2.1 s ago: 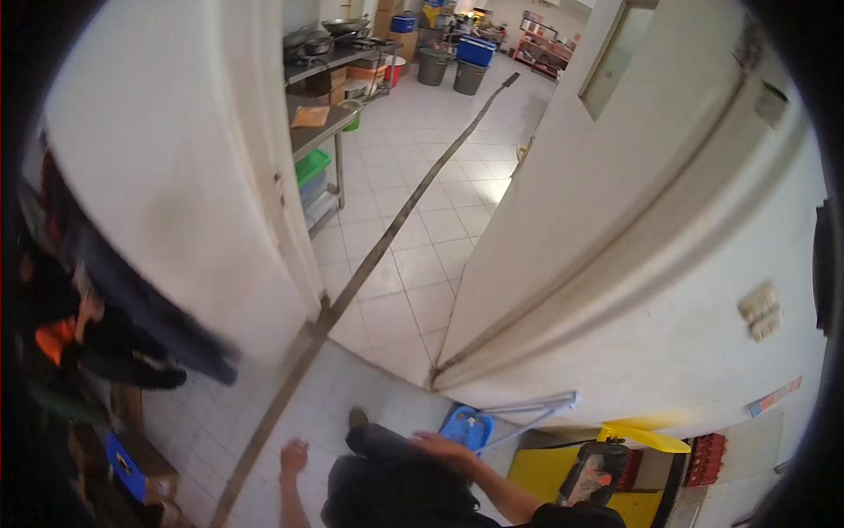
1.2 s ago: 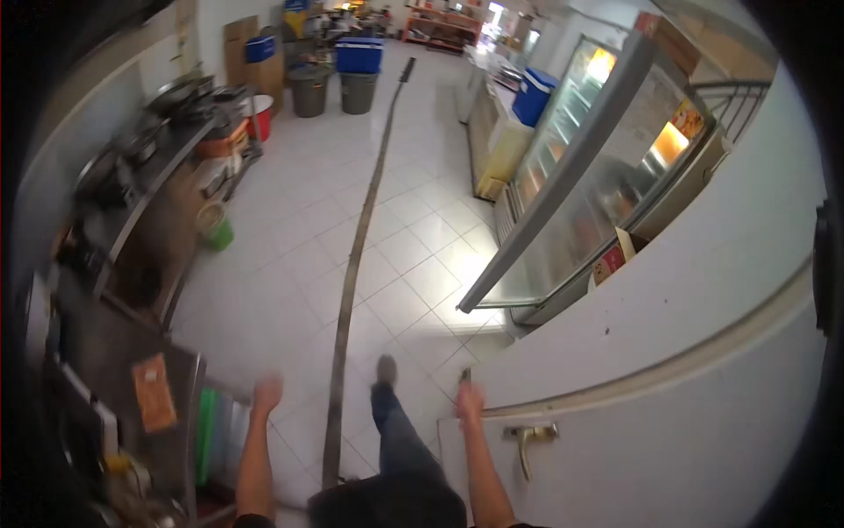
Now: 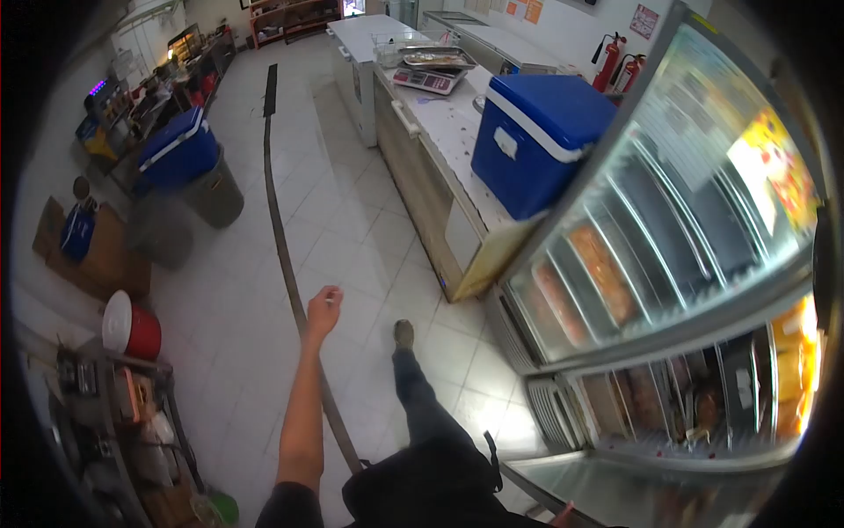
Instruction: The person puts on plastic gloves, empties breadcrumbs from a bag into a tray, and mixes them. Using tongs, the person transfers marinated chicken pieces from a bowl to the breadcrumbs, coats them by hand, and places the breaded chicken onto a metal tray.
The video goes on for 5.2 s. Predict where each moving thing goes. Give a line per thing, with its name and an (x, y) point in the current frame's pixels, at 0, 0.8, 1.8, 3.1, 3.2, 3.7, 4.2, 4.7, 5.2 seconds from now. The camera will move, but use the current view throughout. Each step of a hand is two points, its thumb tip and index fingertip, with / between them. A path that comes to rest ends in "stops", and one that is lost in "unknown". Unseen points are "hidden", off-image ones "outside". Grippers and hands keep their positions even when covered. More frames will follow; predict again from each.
left hand: (340, 296)/(338, 293) (341, 134)/(339, 136) (425, 23)/(422, 24) (440, 48)/(440, 47) (440, 47)/(439, 46) (448, 40)/(449, 38) (460, 48)/(462, 48) (458, 44)/(459, 44) (443, 44)/(442, 44)
right hand: (555, 479)/(577, 479) (469, 162)/(480, 162) (370, 149)/(371, 162) (436, 56)/(440, 56) (435, 56)/(440, 55) (437, 54)/(442, 55) (442, 61)/(445, 62) stops

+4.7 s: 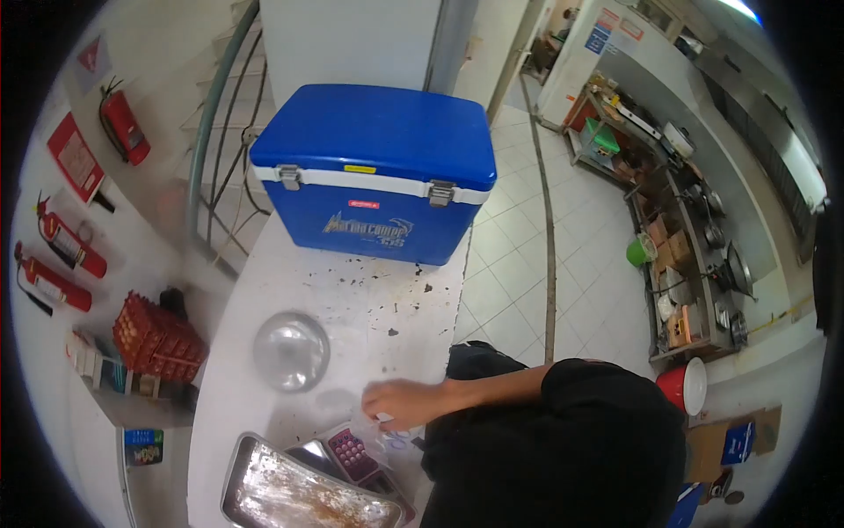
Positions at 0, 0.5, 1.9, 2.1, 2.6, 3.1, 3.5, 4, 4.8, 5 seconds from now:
clear plastic glove: (380, 433) (365, 425) (470, 413) (476, 335) (583, 164) (578, 121) (576, 99) (575, 86) (558, 65) (556, 59)
left hand: (229, 516)/(222, 517) outside (448, 441)/(446, 454) (474, 367)/(466, 382) (564, 164)/(557, 158) (575, 116)/(574, 116) (577, 94)/(576, 93) (570, 83)/(568, 84) (555, 62)/(553, 63) (552, 56)/(551, 57)
right hand: (383, 431)/(379, 421) (382, 429)/(374, 422) (480, 408)/(457, 406) (501, 309)/(500, 313) (597, 164)/(596, 164) (585, 124)/(586, 124) (583, 104)/(583, 104) (577, 83)/(576, 81) (553, 63)/(553, 64) (550, 57)/(550, 58)

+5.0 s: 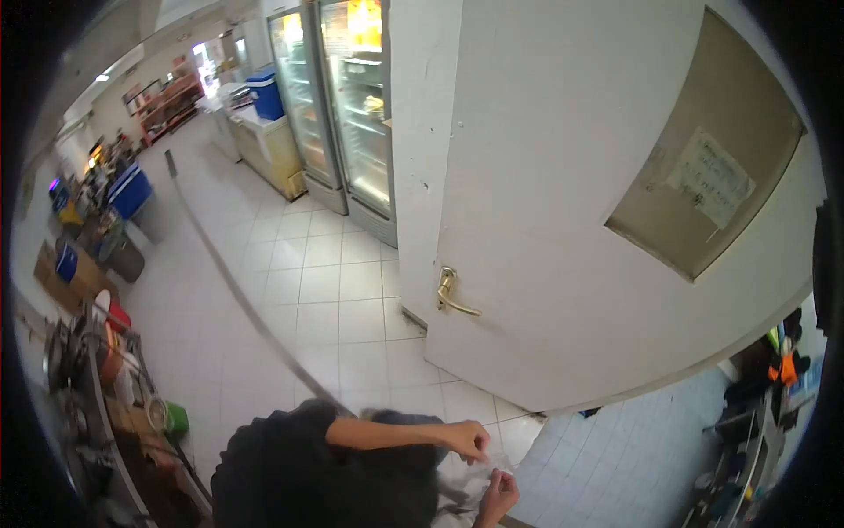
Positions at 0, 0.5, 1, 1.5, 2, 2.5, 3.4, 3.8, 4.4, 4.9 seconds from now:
clear plastic glove: (468, 482) (578, 485) (648, 447) (616, 440) (513, 451) (415, 486) (507, 447) (599, 451) (656, 437) (672, 434)
left hand: (479, 461)/(475, 453) (594, 456)/(592, 453) (651, 438)/(651, 435) (606, 469)/(604, 464) (504, 448)/(506, 443) (398, 478)/(405, 466) (500, 437)/(509, 430) (596, 437)/(603, 437) (652, 424)/(653, 435) (673, 417)/(674, 434)
right hand: (495, 471)/(495, 473) (581, 470)/(579, 475) (640, 456)/(635, 461) (617, 455)/(617, 453) (519, 472)/(524, 468) (424, 497)/(429, 491) (509, 470)/(511, 464) (602, 463)/(604, 461) (660, 449)/(658, 449) (675, 440)/(673, 440)

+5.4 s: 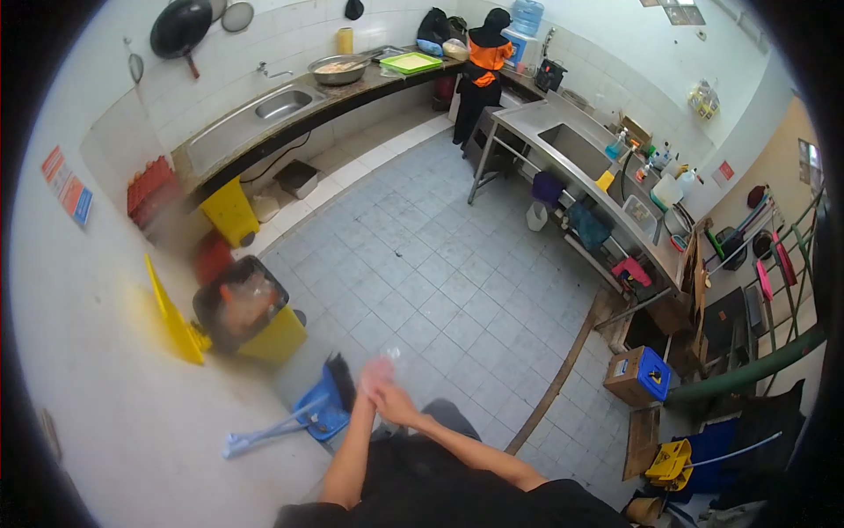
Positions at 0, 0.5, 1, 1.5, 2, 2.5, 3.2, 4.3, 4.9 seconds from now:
clear plastic glove: (380, 371) (393, 253) (407, 183) (405, 124) (395, 77) (411, 51) (408, 38) (397, 34) (409, 38)
clear plastic glove: hidden (389, 73) (389, 73) (389, 73) (389, 73) (389, 73) (412, 61) (407, 61) (419, 66)
left hand: (347, 359)/(373, 352) (372, 245)/(395, 244) (393, 177)/(403, 191) (395, 124)/(414, 135) (378, 80)/(391, 82) (398, 52)/(409, 52) (414, 36)/(415, 39) (399, 29)/(400, 33) (414, 38)/(412, 38)
right hand: (370, 394)/(371, 390) (390, 254)/(390, 256) (411, 173)/(412, 173) (404, 116)/(402, 120) (398, 71)/(396, 74) (408, 48)/(409, 50) (426, 37)/(431, 36) (422, 40)/(422, 42) (427, 41)/(429, 43)

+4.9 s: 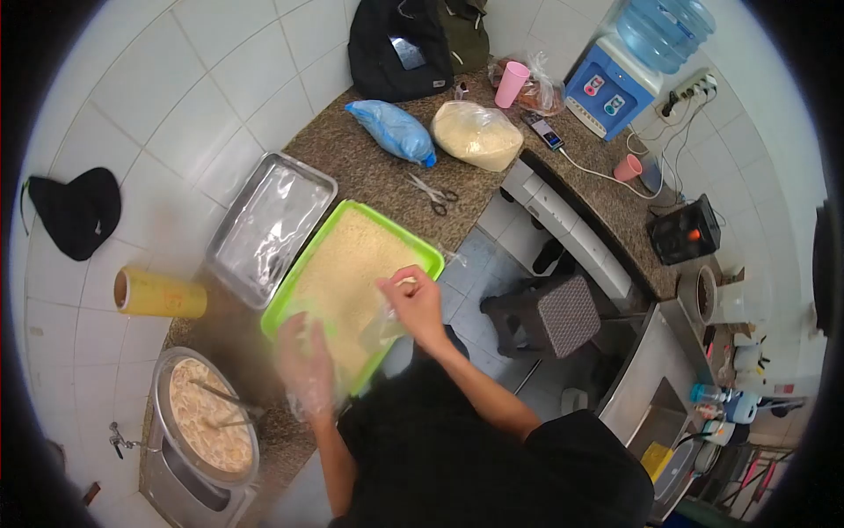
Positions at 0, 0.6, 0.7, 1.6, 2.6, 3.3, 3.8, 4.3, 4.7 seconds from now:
clear plastic glove: (306, 367) (366, 275) (354, 271) (416, 216) (477, 267) (435, 261) (388, 237) (398, 239) (418, 223)
clear plastic glove: (376, 317) (375, 284) (370, 277) (451, 217) (492, 224) (438, 225) (386, 205) (412, 181) (446, 170)
left hand: (321, 325)/(311, 320) (378, 245)/(375, 247) (368, 237)/(363, 238) (442, 181)/(434, 171) (503, 254)/(516, 241) (458, 249)/(463, 233) (416, 219)/(418, 206) (414, 216)/(410, 220) (448, 193)/(440, 194)
right hand: (380, 284)/(389, 283) (408, 238)/(418, 222) (412, 239)/(417, 221) (485, 195)/(491, 180) (542, 209)/(493, 199) (478, 190)/(437, 191) (427, 155)/(386, 151) (496, 138)/(428, 124) (511, 138)/(447, 110)

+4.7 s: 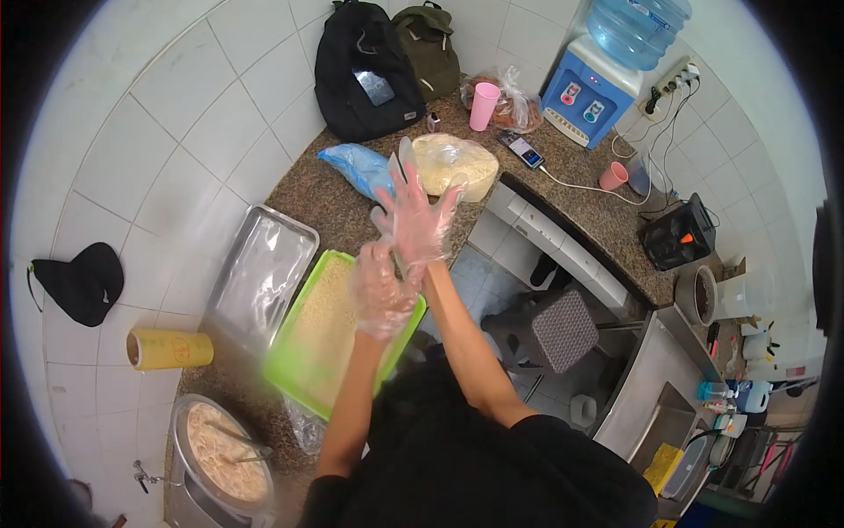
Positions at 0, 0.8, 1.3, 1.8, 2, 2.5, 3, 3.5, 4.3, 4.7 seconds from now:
clear plastic glove: (381, 290) (417, 209) (416, 156) (405, 149) (414, 119) (437, 95) (275, 331) (308, 401) (306, 410) (285, 402)
clear plastic glove: (417, 215) (469, 149) (504, 157) (521, 129) (510, 98) (495, 69) (431, 155) (361, 264) (316, 291) (342, 244)
clear bag of breadcrumbs: (458, 166) (444, 158) (451, 158) (453, 146) (456, 129) (447, 109) (371, 281) (342, 307) (323, 338) (323, 324)
left hand: (407, 257)/(399, 260) (443, 196)/(439, 177) (430, 143)/(428, 140) (410, 124)/(417, 133) (439, 98)/(442, 100) (464, 79)/(466, 73) (295, 313)/(281, 298) (313, 377)/(305, 372) (300, 386)/(294, 385) (279, 375)/(278, 375)
right hand: (468, 188)/(404, 163) (453, 149)/(458, 131) (486, 152)/(483, 146) (504, 112)/(502, 126) (492, 83)/(488, 104) (480, 56)/(466, 68) (392, 251)/(384, 273) (336, 287)/(320, 269) (298, 316)/(275, 291) (316, 265)/(302, 236)

